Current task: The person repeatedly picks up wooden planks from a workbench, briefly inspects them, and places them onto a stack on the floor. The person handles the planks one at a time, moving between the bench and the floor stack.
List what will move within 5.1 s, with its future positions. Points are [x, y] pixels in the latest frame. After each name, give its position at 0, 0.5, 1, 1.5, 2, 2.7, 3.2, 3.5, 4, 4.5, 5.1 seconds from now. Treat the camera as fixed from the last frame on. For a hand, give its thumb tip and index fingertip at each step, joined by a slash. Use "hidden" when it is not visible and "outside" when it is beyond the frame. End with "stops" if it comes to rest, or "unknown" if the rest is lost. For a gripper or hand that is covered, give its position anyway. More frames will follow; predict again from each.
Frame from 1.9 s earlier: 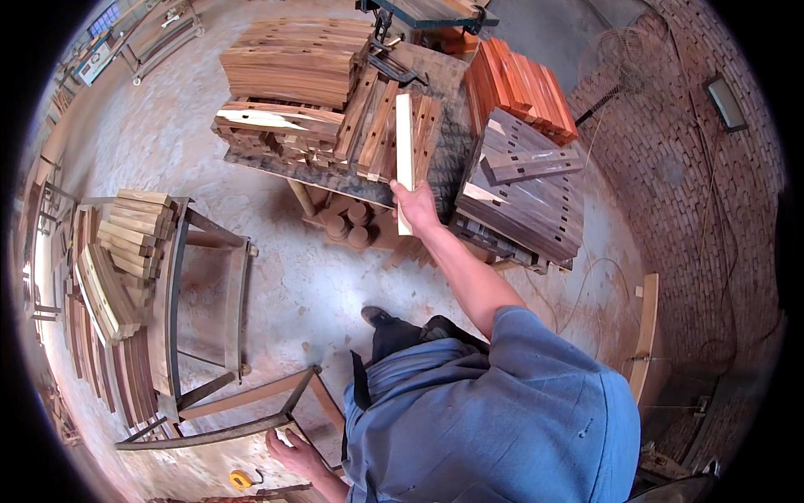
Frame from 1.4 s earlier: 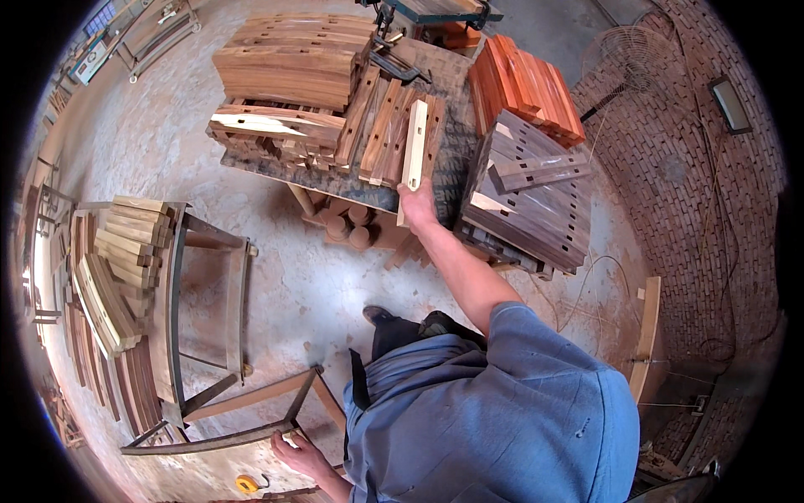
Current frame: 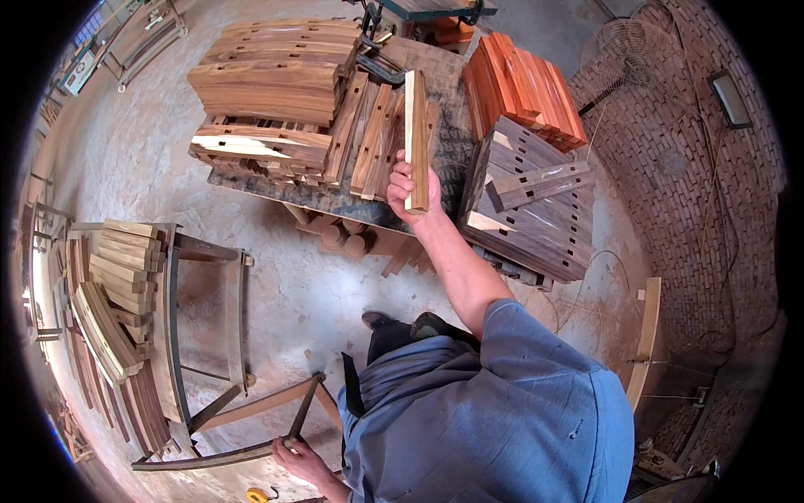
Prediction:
pale-faced slotted wooden plank: [416, 141] [410, 138] [413, 134] [421, 127] [403, 138] [386, 133] [382, 144] stops
left hand: [292, 442]/[280, 439] [295, 443]/[283, 440] [297, 439]/[286, 439] [298, 438]/[287, 437] [300, 438]/[290, 436] [311, 444]/[300, 445] [336, 467]/[322, 468] outside outside outside outside
right hand: [418, 155]/[404, 156] [418, 145]/[393, 154] [420, 143]/[399, 152] [403, 148]/[398, 152] [393, 159]/[402, 157] [370, 153]/[391, 150] [382, 226]/[388, 232] [345, 279]/[353, 282] [361, 306]/[369, 310] [323, 358]/[329, 358] [313, 391]/[315, 389]

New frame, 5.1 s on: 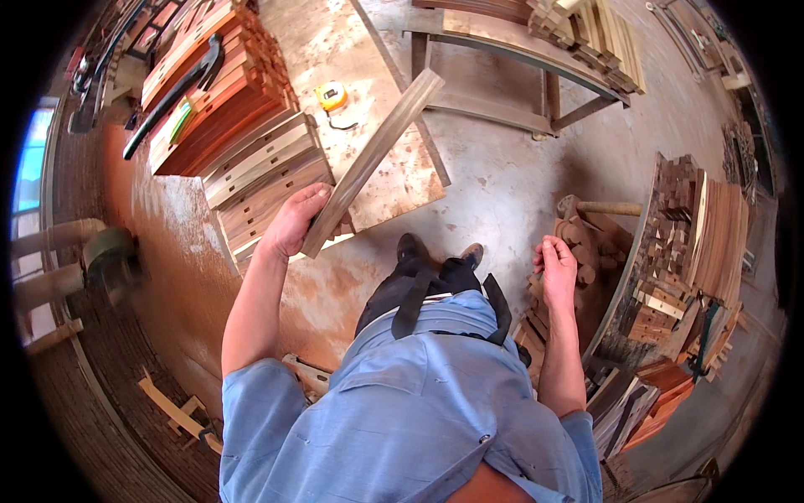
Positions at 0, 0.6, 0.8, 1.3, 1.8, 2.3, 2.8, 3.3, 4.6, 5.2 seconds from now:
brown slotted wooden plank: [373, 157] [581, 229] [581, 236] [667, 335] [662, 318] hidden hidden hidden [659, 316] [659, 316]
brown slotted wooden plank: [268, 190] [268, 190] [268, 190] [268, 190] [268, 190] [268, 190] [268, 190] [270, 178] [357, 206] [577, 222]
left hand: [328, 189]/[340, 198] [477, 200]/[501, 187] [493, 189]/[518, 174] [426, 146]/[419, 113] [404, 172]/[391, 140] [351, 209]/[344, 189] [268, 206]/[257, 193] [236, 198]/[230, 191] [311, 207]/[310, 204] [354, 195]/[349, 171]
right hand: [546, 240]/[540, 239] [554, 251]/[584, 220] [555, 269]/[573, 250] [640, 319]/[637, 322] [649, 305]/[640, 315] [630, 296]/[632, 305] [644, 300]/[651, 310] [596, 305]/[591, 309] [422, 242]/[425, 201] [572, 261]/[541, 270]

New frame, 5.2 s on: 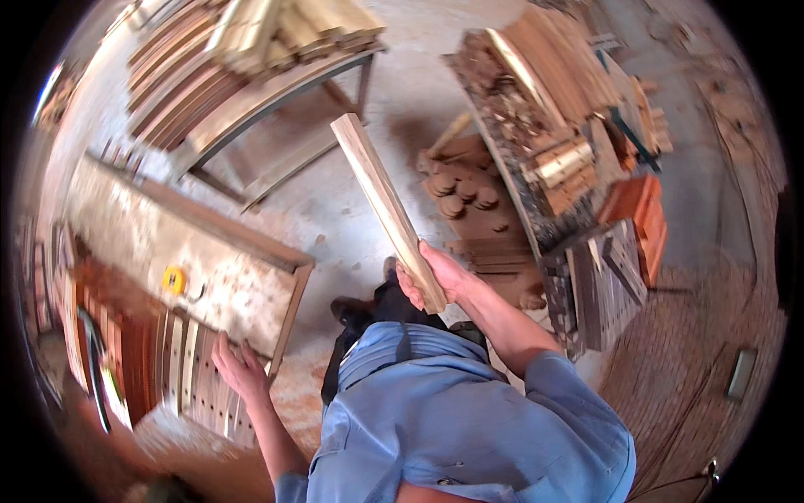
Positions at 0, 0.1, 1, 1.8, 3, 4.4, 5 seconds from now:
brown slotted wooden plank: [388, 211] [430, 199] [573, 188] hidden hidden hidden hidden
gray-brown slotted wooden plank: hidden hidden hidden hidden [184, 356] [220, 287] [241, 276]
left hand: [240, 343]/[221, 332] [251, 330]/[233, 318] [258, 287]/[241, 275] [257, 344]/[239, 335] [183, 391]/[179, 391] [248, 306]/[252, 300] [279, 314]/[270, 306]
right hand: [419, 239]/[401, 270] [450, 233]/[430, 256] [557, 188]/[558, 195] [530, 184]/[549, 184] [507, 227]/[506, 232] [316, 315]/[309, 291] [311, 299]/[311, 285]

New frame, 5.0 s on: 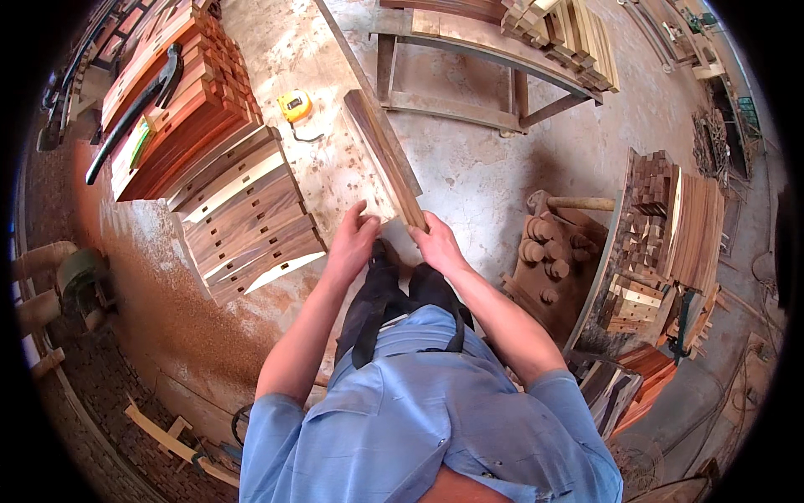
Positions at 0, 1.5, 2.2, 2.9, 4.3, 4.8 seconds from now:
dark slotted plank with pale edge: [236, 189] [223, 198] [293, 153] [412, 146] [363, 166] [366, 168]
left hand: [373, 219]/[365, 205] [209, 218]/[200, 206] [286, 211]/[278, 197] [429, 199]/[426, 185] [374, 179]/[359, 170] [366, 211]/[360, 207]
right hand: [410, 232]/[416, 220] [467, 248]/[474, 243] [468, 244]/[471, 239] [421, 252]/[446, 214] [411, 225]/[411, 205] [425, 225]/[422, 212]

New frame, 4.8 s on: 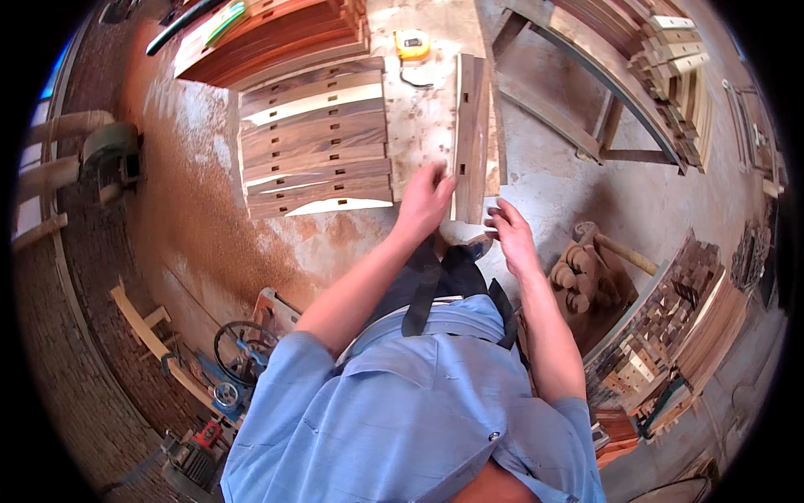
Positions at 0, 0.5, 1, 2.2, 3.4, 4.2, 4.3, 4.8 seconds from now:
brown slotted plank with cream patch: [322, 206] [321, 204] [326, 226] [609, 244] [618, 240] [603, 241] [602, 242] [586, 223]
left hand: [449, 179]/[441, 171] [350, 196]/[356, 203] [357, 228]/[364, 223] [582, 258]/[585, 239] [590, 237]/[590, 228] [549, 225]/[548, 217] [550, 225]/[549, 217] [559, 233]/[558, 220]
right hand: [496, 215]/[495, 200] [522, 249]/[519, 245] [526, 249]/[522, 243] [569, 288]/[557, 272] [574, 291]/[581, 264] [587, 286]/[568, 270] [587, 286]/[569, 272] [552, 279]/[558, 255]

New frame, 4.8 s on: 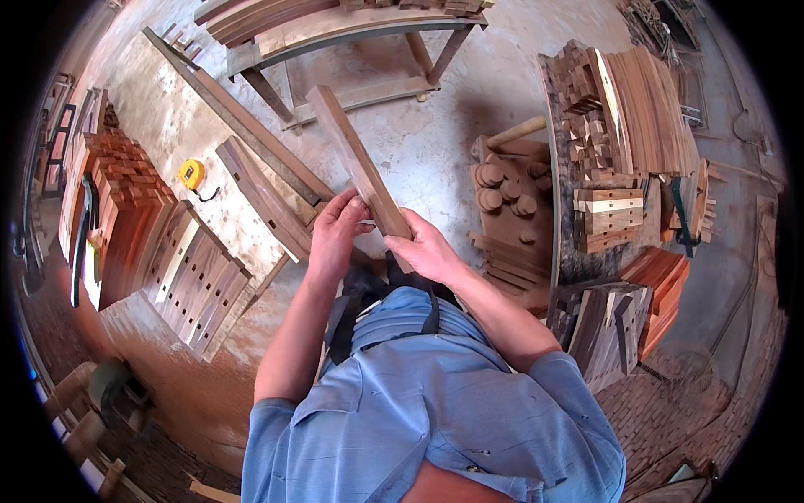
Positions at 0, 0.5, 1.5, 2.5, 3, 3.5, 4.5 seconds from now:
brown slotted plank with cream patch: [361, 174] [304, 200] [253, 210] [253, 210] [253, 210] [253, 210] [252, 218]
dark streaked slotted wooden plank: [221, 313] [221, 313] [221, 313] [231, 320] [238, 277] [287, 179] [291, 189]
left hand: [357, 201]/[360, 189] [318, 206]/[315, 199] [247, 281]/[261, 281] [251, 310]/[253, 305] [294, 285]/[297, 278] [297, 270]/[278, 255] [299, 271]/[283, 254]
right hand: [386, 239]/[383, 213] [358, 272]/[357, 226] [412, 246]/[415, 234] [397, 243]/[398, 231] [306, 298]/[302, 268] [313, 223]/[323, 201] [317, 234]/[316, 207]

